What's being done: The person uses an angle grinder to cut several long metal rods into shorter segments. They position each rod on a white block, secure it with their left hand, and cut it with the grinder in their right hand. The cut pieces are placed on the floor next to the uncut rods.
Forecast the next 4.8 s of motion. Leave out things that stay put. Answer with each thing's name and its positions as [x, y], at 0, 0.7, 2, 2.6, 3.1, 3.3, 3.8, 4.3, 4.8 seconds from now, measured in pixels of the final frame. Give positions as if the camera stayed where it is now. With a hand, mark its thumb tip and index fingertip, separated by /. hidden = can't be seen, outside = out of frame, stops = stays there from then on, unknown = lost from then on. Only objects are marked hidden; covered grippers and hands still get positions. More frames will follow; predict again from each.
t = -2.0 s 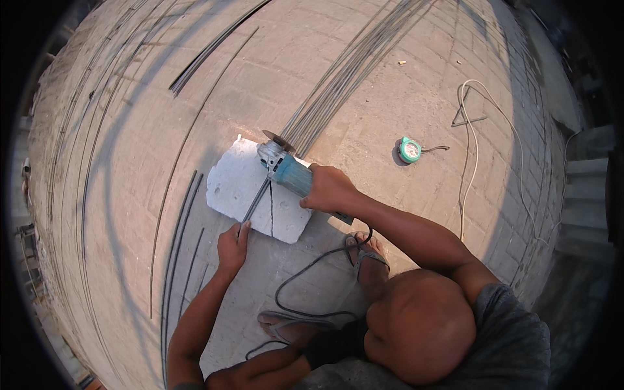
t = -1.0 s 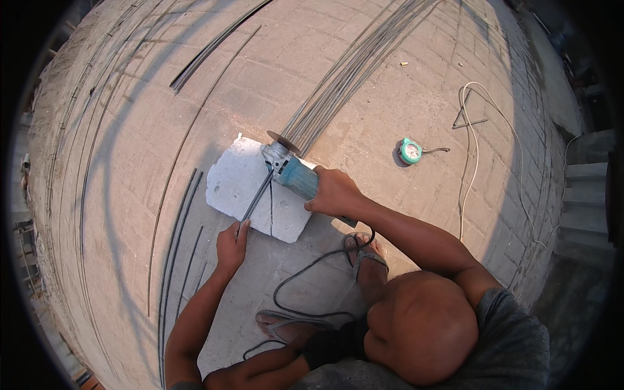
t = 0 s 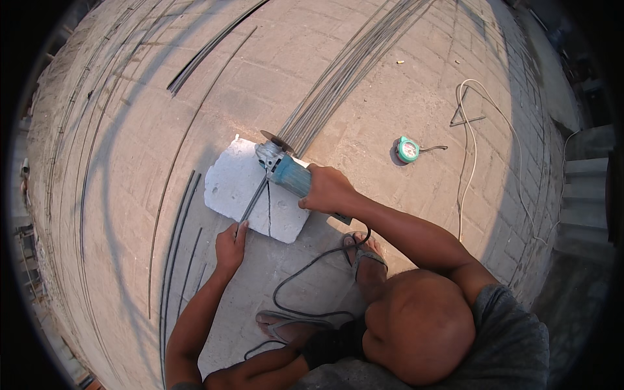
teal angle grinder: [293, 175] [291, 174] [295, 176] [296, 177] [299, 177] [299, 176] [317, 156] [318, 140] [303, 161]
bunch of long metal rods: [242, 221] [242, 221] [242, 221] [242, 221] [241, 221] [242, 220] [243, 222] [234, 240] [234, 240]
left hand: [246, 222]/[239, 237] [246, 222]/[240, 238] [245, 222]/[240, 237] [242, 222]/[239, 239] [241, 223]/[237, 240] [242, 223]/[239, 240] [245, 221]/[241, 238] [304, 222]/[286, 210] [330, 236]/[313, 224]
right hand: [304, 205]/[314, 177] [301, 203]/[311, 177] [306, 207]/[316, 178] [302, 207]/[312, 181] [302, 206]/[311, 181] [302, 207]/[311, 182] [315, 182]/[324, 158] [310, 134]/[309, 137] [300, 158]/[297, 159]

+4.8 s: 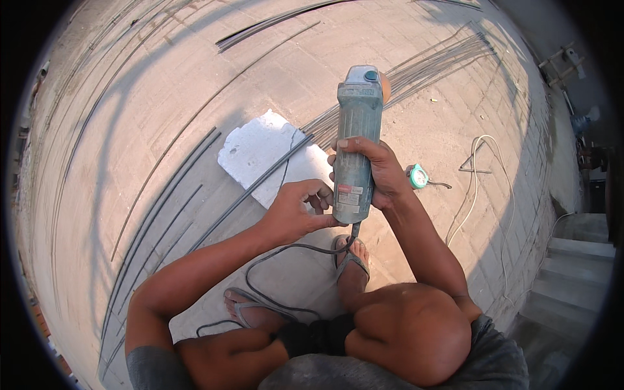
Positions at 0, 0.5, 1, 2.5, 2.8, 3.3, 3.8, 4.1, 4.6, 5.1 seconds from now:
teal angle grinder: [358, 141] [344, 137] [336, 147] [437, 176] stops
bunch of long metal rods: [229, 211] [229, 211] [229, 211] [212, 236] [209, 237] [206, 242] [205, 244] [219, 231] [220, 230] [218, 237]
green tape measure: [417, 176] [417, 176] [417, 176] [416, 177] [410, 193] [421, 198] stops
left hand: [341, 224]/[328, 209] [341, 229]/[328, 202] [321, 233]/[318, 218] [218, 239]/[211, 234] [218, 240]/[212, 236] [204, 245]/[199, 258] [205, 246]/[199, 258] [226, 236]/[220, 240] [216, 243]/[202, 217] [180, 282]/[166, 271]
right hand: [345, 143]/[336, 144] [315, 161]/[323, 146] [318, 170]/[329, 151] [414, 198]/[417, 178] [415, 196]/[415, 186] [325, 240]/[321, 224] [238, 261]/[232, 253] [232, 232]/[221, 222] [297, 162]/[305, 150] [397, 72]/[399, 68]

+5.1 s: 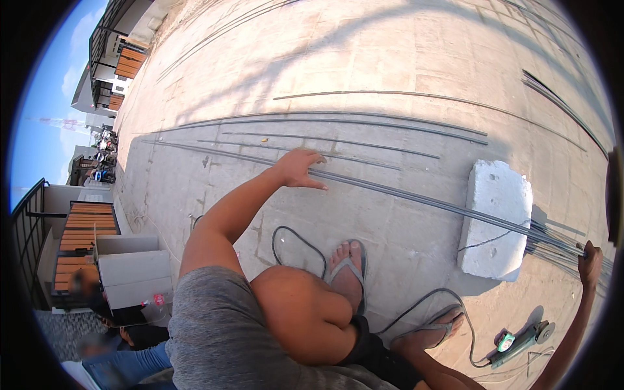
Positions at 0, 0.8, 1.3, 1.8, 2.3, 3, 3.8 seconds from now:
bunch of long metal rods: [375, 187] [397, 195] [457, 216] [473, 228] [481, 230] [485, 232] [457, 215]
left hand: [326, 187]/[320, 164] [384, 198]/[354, 191] [445, 238]/[434, 224] [384, 214]/[381, 200] [372, 207]/[360, 206] [410, 215]/[389, 215] [434, 212]/[408, 211]
right hand: [584, 253]/[588, 254] [573, 250]/[585, 215] [454, 243]/[458, 239] [531, 264]/[535, 261] [561, 271]/[563, 270] [570, 272]/[572, 267] [573, 303]/[579, 297]

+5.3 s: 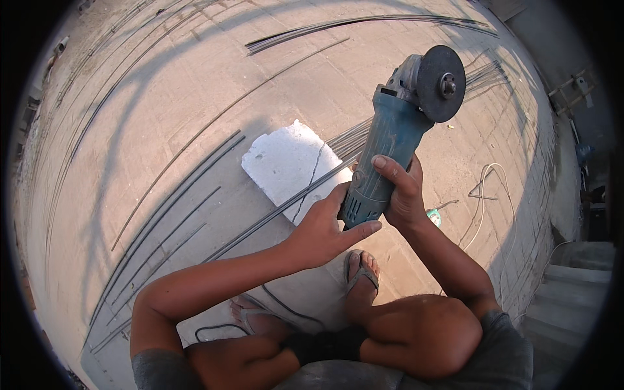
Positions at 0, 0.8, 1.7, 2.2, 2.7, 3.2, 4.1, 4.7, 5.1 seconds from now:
teal angle grinder: [395, 141] [389, 165] [420, 169] [412, 180] [392, 180] [389, 181] [405, 172] [399, 178] [390, 186]
left hand: [374, 230]/[357, 195] [363, 249]/[363, 225] [288, 227]/[280, 208] [269, 222]/[263, 229] [268, 222]/[259, 233] [269, 222]/[259, 233] [349, 210]/[355, 190] [348, 211]/[356, 194] [332, 229]/[339, 211]
right hand: [382, 159]/[369, 143] [390, 159]/[375, 142] [412, 172]/[410, 161] [401, 189]/[407, 179] [383, 190]/[393, 178] [379, 191]/[389, 180] [397, 179]/[404, 175] [393, 189]/[402, 178] [383, 196]/[394, 182]

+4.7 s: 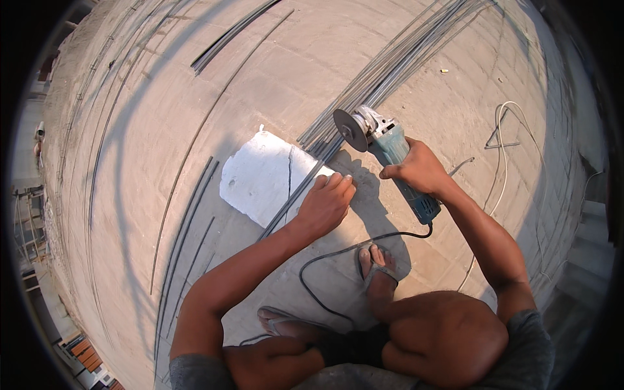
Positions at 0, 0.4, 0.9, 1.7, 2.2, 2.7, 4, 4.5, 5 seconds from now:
teal angle grinder: [392, 158] [384, 169] [380, 169] [381, 163] stops
bunch of long metal rods: [272, 226] [272, 226] [267, 239] [270, 238] stops
left hand: [345, 206]/[350, 186] [329, 234]/[331, 214] [257, 251]/[252, 250] [259, 249]/[258, 263] [262, 249]/[261, 258] [263, 248]/[261, 254] [259, 249]/[256, 259] stops
right hand: [385, 176]/[397, 154] [376, 186]/[388, 161] [371, 185]/[383, 163] [374, 179]/[383, 161] [376, 181]/[384, 164] [375, 180]/[383, 162] [374, 184]/[388, 163] [375, 183]/[387, 162] [374, 178]/[384, 158]

